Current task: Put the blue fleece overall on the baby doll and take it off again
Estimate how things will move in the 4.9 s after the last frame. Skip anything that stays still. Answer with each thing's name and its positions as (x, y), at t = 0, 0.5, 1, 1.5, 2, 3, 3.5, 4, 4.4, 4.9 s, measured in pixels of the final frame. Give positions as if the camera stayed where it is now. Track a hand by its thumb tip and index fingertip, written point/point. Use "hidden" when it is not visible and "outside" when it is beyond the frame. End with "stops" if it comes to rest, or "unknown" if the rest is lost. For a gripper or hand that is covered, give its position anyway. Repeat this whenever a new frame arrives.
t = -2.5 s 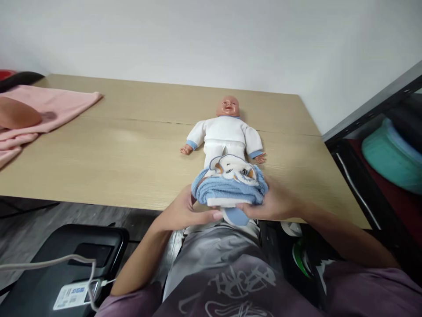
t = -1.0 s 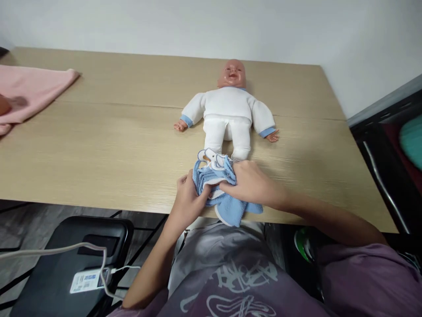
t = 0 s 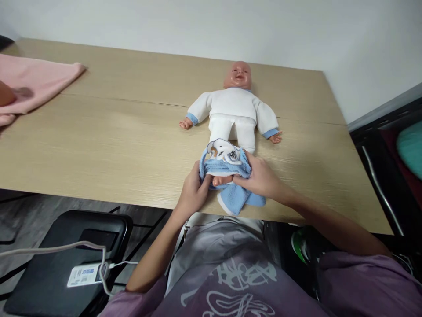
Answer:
blue fleece overall: (226, 171) (227, 156) (236, 163) (239, 162) (240, 163) (256, 168) (260, 168) (258, 160) (258, 158) (255, 151)
left hand: (212, 170)/(211, 165) (209, 150)/(204, 150) (213, 159)/(210, 157) (238, 141)/(232, 130) (256, 144)/(246, 142) (256, 181)/(241, 165) (270, 161)/(258, 163) (248, 172)/(242, 163) (259, 163)/(247, 159) (249, 173)/(252, 160)
right hand: (230, 176)/(230, 159) (225, 164)/(230, 158) (255, 163)/(248, 151) (254, 167)/(251, 162) (252, 174)/(255, 173) unknown

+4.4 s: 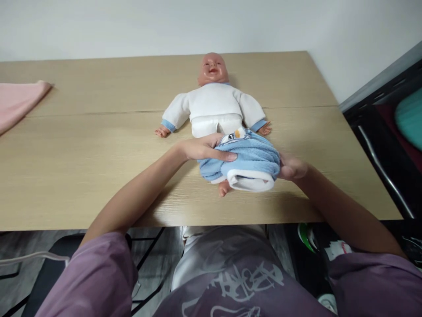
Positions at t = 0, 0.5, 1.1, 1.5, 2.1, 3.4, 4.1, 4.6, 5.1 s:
blue fleece overall: (242, 159) (239, 151) (248, 178) (247, 176) (242, 165) (225, 146) (218, 155) (218, 143) (219, 148)
left hand: (241, 167)/(233, 161) (233, 179)/(239, 161) (238, 176)/(239, 164) (233, 181)/(242, 161) (239, 174)/(245, 150) (203, 134)/(197, 136) (192, 137)/(188, 142) (191, 115)/(186, 116) unknown
right hand: (280, 176)/(245, 168) (248, 153)/(249, 145) (245, 190)/(250, 185) (256, 186)/(255, 177) (256, 172)/(263, 160) (240, 127)/(245, 128) (242, 135)/(247, 138) (235, 122)/(244, 119) (241, 124)/(238, 126)

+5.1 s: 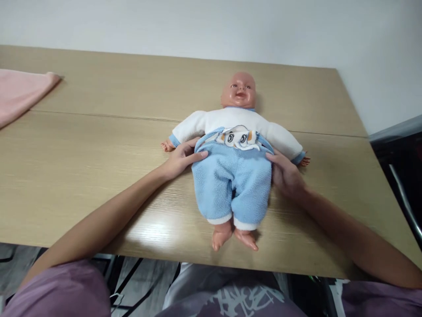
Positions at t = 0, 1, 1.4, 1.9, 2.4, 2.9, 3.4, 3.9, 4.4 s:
baby doll: (235, 135) (237, 140) (238, 146) (240, 142) (238, 144) (236, 146) (236, 149) (232, 148) (232, 148)
right hand: (262, 151)/(256, 150) (269, 154)/(257, 153) (268, 155)/(268, 155) (268, 155)/(264, 161) (266, 148)/(260, 147) (268, 156)/(269, 157) (274, 148)/(276, 153) (256, 138)/(261, 141) (194, 127)/(192, 125)

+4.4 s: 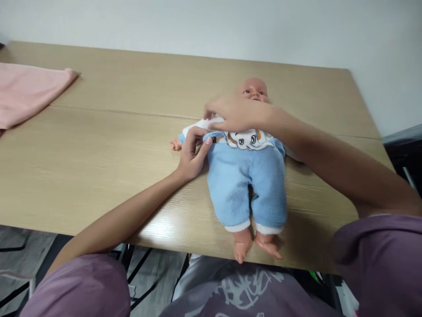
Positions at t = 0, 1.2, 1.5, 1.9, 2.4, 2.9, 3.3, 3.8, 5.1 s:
blue fleece overall: (247, 173) (244, 173) (242, 168) (241, 166) (241, 168) (243, 166) (243, 167) (244, 167) (243, 163)
left hand: (211, 141)/(209, 140) (200, 127)/(199, 131) (202, 117)/(200, 123) (215, 114)/(209, 120) (226, 110)/(218, 116) (237, 110)/(231, 115) (224, 116)/(222, 112) (213, 148)/(213, 143) (211, 126)/(212, 125)
right hand: (209, 124)/(207, 122) (212, 125)/(206, 121) (216, 132)/(228, 129) (225, 123)/(234, 120) (234, 117)/(242, 118) (248, 119)/(252, 118) (255, 123)/(259, 126) (255, 125)/(259, 126) (268, 130)/(269, 122)

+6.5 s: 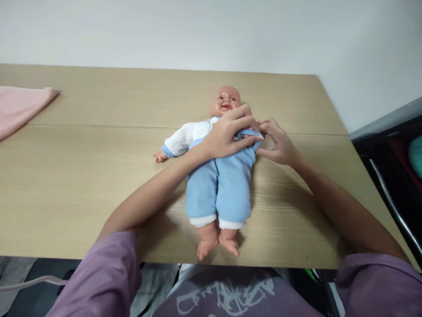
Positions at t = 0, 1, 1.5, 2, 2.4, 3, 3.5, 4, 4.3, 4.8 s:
left hand: (265, 137)/(255, 136) (248, 130)/(250, 128) (239, 125)/(244, 121) (235, 125)/(238, 119) (239, 126)/(241, 120) (254, 128)/(246, 121) (251, 153)/(247, 151) (256, 142)/(258, 133) (254, 147)/(266, 134) (251, 141)/(264, 125)

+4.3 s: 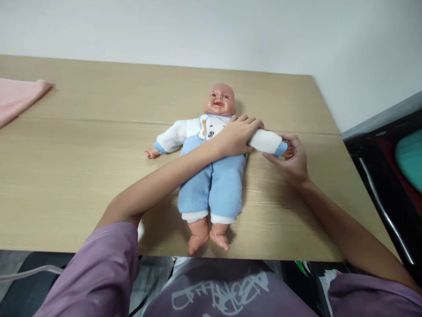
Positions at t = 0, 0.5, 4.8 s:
left hand: (249, 145)/(261, 132) (246, 139)/(259, 123) unknown
right hand: (261, 154)/(274, 138) (251, 162)/(250, 153) (252, 166)/(257, 172)

